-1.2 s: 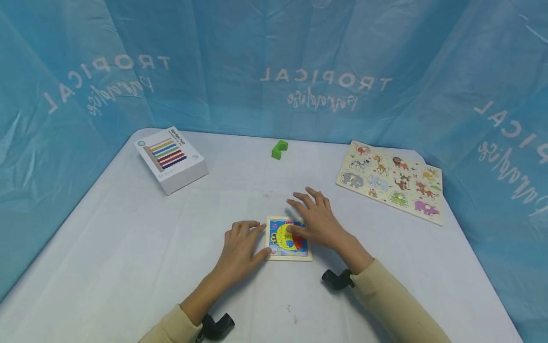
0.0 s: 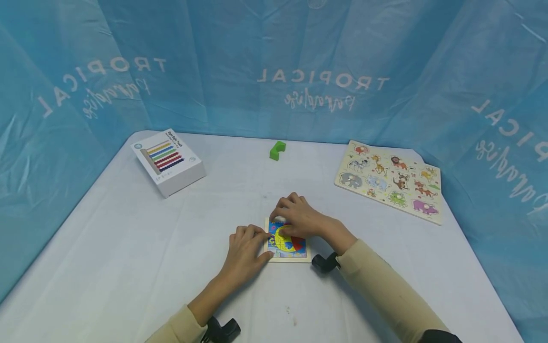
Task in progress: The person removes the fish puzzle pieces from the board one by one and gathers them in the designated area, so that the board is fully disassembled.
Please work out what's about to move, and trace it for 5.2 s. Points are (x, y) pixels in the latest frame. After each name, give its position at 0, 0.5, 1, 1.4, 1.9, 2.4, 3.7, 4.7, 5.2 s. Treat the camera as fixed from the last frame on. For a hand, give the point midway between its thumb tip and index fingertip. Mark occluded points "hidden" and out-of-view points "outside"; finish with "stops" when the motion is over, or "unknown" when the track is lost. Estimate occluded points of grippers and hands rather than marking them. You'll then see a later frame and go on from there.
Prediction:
blue corner puzzle piece: (275, 227) (274, 228) (275, 227) (275, 228) (275, 227) (276, 226) (277, 226) (303, 223) (328, 222)
right hand: (270, 226) (269, 227) (269, 228) (268, 228) (269, 227) (273, 224) (272, 226) (299, 221) (325, 219)

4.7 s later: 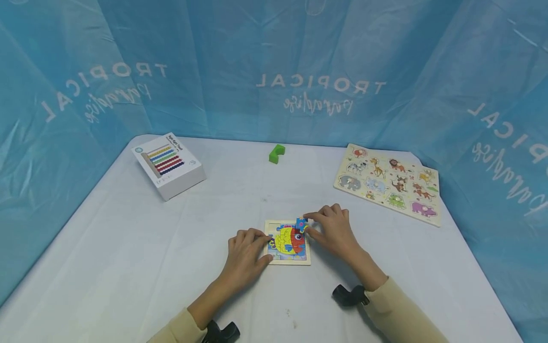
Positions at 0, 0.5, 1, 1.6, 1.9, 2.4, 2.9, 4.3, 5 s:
blue corner puzzle piece: (302, 225) (327, 224) stops
left hand: (267, 246) (266, 246) (267, 246) (276, 247) stops
right hand: (299, 223) (325, 221) (327, 223) (306, 226) (289, 228) (279, 230) (279, 232) (283, 228) (282, 228)

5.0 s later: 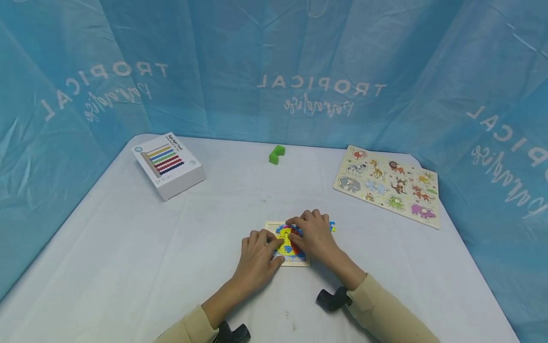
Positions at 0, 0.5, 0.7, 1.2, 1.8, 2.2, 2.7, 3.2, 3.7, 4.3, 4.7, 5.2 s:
yellow, red and blue edge puzzle piece: (285, 231) (285, 232) (286, 231) (288, 230) (343, 225) (344, 226) (345, 226) hidden hidden hidden hidden hidden
left hand: (278, 248) (278, 248) (278, 248) (278, 248) (278, 248) (278, 247) (279, 248) (289, 249) stops
right hand: (282, 229) (283, 233) (283, 232) (286, 231) (339, 225) (342, 226) (339, 226) (303, 231) (291, 233) stops

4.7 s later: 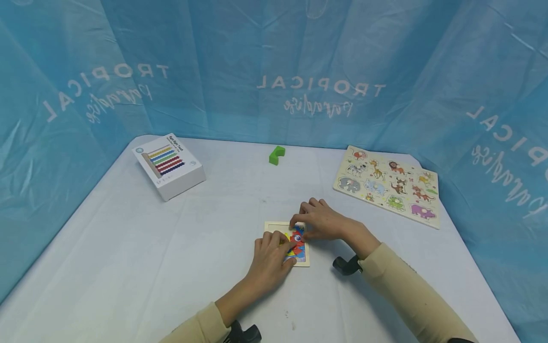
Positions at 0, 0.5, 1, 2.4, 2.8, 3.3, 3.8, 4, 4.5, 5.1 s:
blue and red fish-eye corner puzzle piece: (299, 232) (298, 230) (298, 230) (295, 230) (295, 230) (334, 222) (360, 227) stops
left hand: (291, 250) (291, 250) (290, 249) (290, 249) (291, 249) (289, 249) (290, 249) (290, 249) (288, 249) (265, 240)
right hand: (291, 234) (290, 231) (294, 230) (291, 228) (292, 227) (328, 222) (357, 226) (358, 227) (356, 225) (299, 237)

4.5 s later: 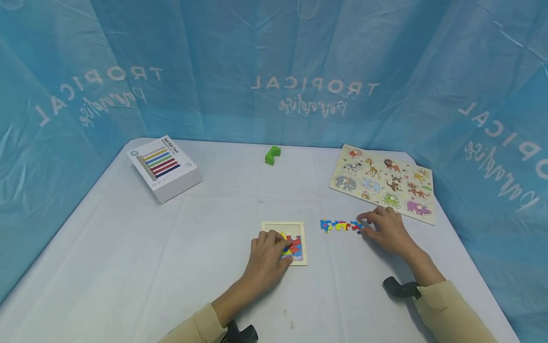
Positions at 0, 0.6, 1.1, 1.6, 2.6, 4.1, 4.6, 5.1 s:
blue and yellow fish-tail puzzle piece: hidden (271, 243) (271, 243) (271, 242) (272, 241) (327, 238) stops
left hand: (285, 248) (262, 241) stops
right hand: (352, 224) (296, 237) (270, 241) (267, 241) (266, 240) (322, 239) stops

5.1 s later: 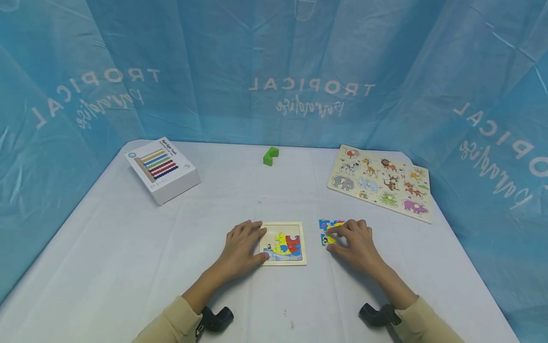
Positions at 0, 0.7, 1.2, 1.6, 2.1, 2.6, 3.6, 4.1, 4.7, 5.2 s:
yellow fish-body puzzle piece: (283, 244) (283, 244) (282, 243) (282, 243) (282, 243) (282, 243) (281, 242) (286, 240) (335, 233) (342, 240)
left hand: (261, 241) (272, 241) stops
right hand: (321, 240) (284, 241) (278, 241) (278, 242) (279, 242) (279, 241) (279, 239) (285, 238) (332, 234) (340, 239)

